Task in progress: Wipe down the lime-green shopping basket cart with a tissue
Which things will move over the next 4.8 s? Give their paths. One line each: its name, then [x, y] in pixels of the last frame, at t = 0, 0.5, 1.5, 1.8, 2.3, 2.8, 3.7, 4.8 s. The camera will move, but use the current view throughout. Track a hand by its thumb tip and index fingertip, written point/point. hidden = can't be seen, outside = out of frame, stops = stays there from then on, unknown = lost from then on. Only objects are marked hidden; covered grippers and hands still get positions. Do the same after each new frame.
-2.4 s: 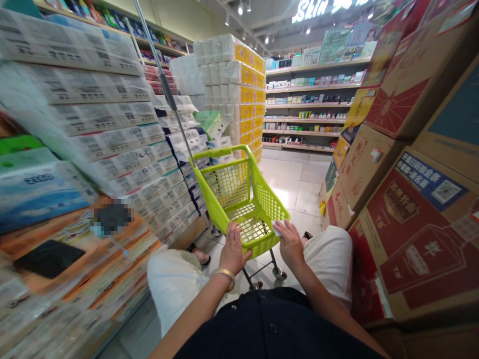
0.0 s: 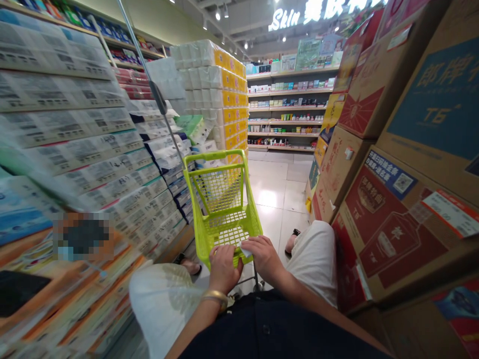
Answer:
lime-green shopping basket cart: [222, 212] [225, 213] [242, 211] stops
white tissue: [246, 249] [250, 247] [234, 265] [250, 232] [246, 241] [241, 249] [236, 255] [240, 259]
left hand: [239, 258]/[238, 253] [225, 255]/[224, 260] [215, 252]/[222, 253] [213, 255]/[221, 256] [214, 255]/[222, 255] [215, 255]/[222, 259] stops
right hand: [250, 251]/[238, 248] [256, 248]/[244, 248] [239, 260]/[225, 264] [252, 236]/[240, 234] [250, 244]/[237, 243] [246, 250]/[232, 250] [243, 256]/[229, 255] [246, 258]/[231, 260]

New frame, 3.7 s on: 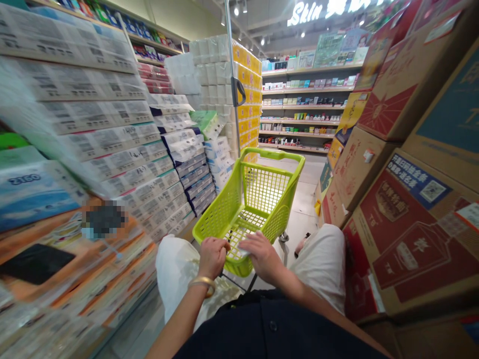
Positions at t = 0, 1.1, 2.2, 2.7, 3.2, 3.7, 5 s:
white tissue: [244, 250] [247, 254] [256, 236] stops
right hand: [250, 252]/[237, 249] [253, 254]/[239, 254] [260, 239]/[247, 235] [259, 240]/[247, 237] [261, 240]/[247, 238] [261, 240]/[247, 238] [259, 236]/[247, 236]

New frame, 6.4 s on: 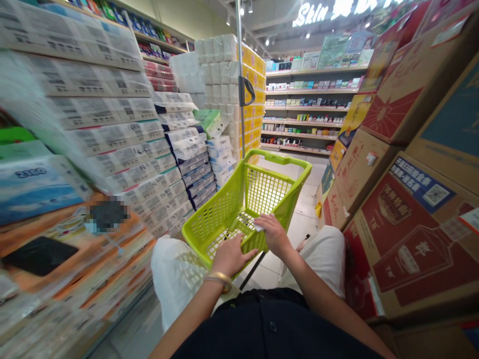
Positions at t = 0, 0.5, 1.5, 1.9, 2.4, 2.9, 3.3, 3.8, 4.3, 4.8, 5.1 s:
lime-green shopping basket cart: [250, 211] [248, 213] [255, 214] [262, 213] stops
white tissue: [259, 225] [264, 219] [266, 222] [256, 235] [255, 237] [252, 239] [252, 240] [248, 244] [247, 244] [246, 244] [265, 225]
left hand: [255, 250]/[245, 237] [241, 252]/[242, 250] [239, 255]/[240, 256] [243, 253]/[244, 252] [243, 252]/[244, 252] [243, 252]/[243, 252] [243, 252]/[243, 249] [242, 253]/[242, 249] [242, 253]/[242, 248] [242, 254]/[242, 248] [243, 252]/[244, 252]
right hand: [262, 227]/[250, 225] [268, 223]/[256, 218] [272, 226]/[259, 219] [262, 238]/[248, 232] [262, 240]/[247, 234] [260, 242]/[245, 237] [260, 241]/[246, 235] [257, 243]/[243, 238] [256, 244]/[241, 239] [255, 245]/[240, 239] [270, 232]/[257, 224]

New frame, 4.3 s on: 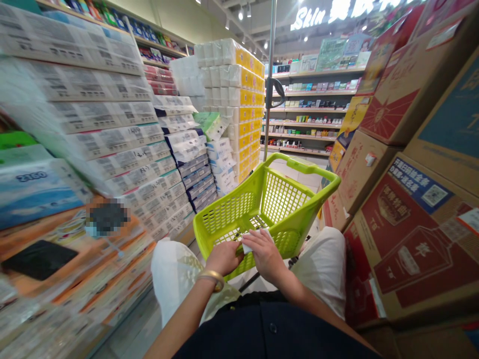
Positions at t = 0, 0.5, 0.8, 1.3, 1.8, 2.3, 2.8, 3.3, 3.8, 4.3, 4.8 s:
white tissue: [247, 245] [246, 246] [265, 227] [262, 230] [260, 230] [260, 233] [261, 232] [262, 231] [259, 233] [281, 215] [279, 217]
left hand: [243, 254]/[243, 250] [242, 255]/[242, 250] [243, 254]/[244, 253] [243, 254]/[243, 253] [243, 254]/[243, 253] [242, 254]/[242, 253] [243, 253]/[241, 253] [240, 251]/[234, 252] [238, 252]/[233, 238] [251, 246]/[249, 239] [248, 246]/[247, 239]
right hand: [256, 246]/[241, 241] [255, 247]/[240, 241] [270, 233]/[257, 226] [268, 235]/[256, 228] [266, 236]/[253, 229] [266, 237]/[252, 231] [268, 235]/[255, 229] [270, 233]/[256, 226] [267, 236]/[254, 230] [286, 222]/[273, 214] [284, 222]/[271, 216]

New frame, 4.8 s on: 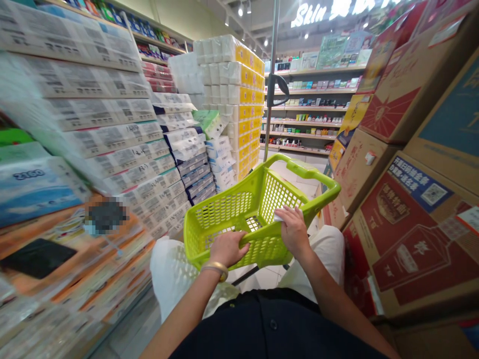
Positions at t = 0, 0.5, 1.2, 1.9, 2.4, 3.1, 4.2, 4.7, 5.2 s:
white tissue: [278, 215] [280, 214] [259, 232] [274, 220] [271, 222] [297, 206] stops
right hand: [283, 221]/[271, 215] [285, 220]/[273, 213] [266, 233]/[252, 228] [280, 223]/[267, 219] [278, 224]/[265, 221] [302, 209]/[290, 204] stops

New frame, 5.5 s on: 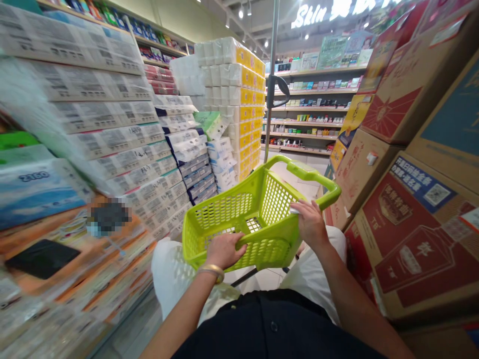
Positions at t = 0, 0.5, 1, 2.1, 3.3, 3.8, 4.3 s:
lime-green shopping basket cart: [257, 216] [256, 215] [255, 214] [255, 206] [245, 206] [240, 206] [239, 208]
white tissue: [294, 208] [303, 202] [310, 199] [299, 206] [289, 207] [274, 216] [280, 210]
left hand: [245, 245]/[243, 240] [243, 240]/[238, 236] [237, 232]/[231, 235] [280, 223]/[275, 210] [260, 221]/[260, 207] [258, 223]/[254, 210] [261, 225]/[257, 211]
right hand: [300, 212]/[288, 207] [307, 207]/[295, 202] [313, 202]/[301, 198] [303, 208]/[293, 204] [293, 210]/[283, 205] [276, 222]/[264, 219] [282, 216]/[272, 214]

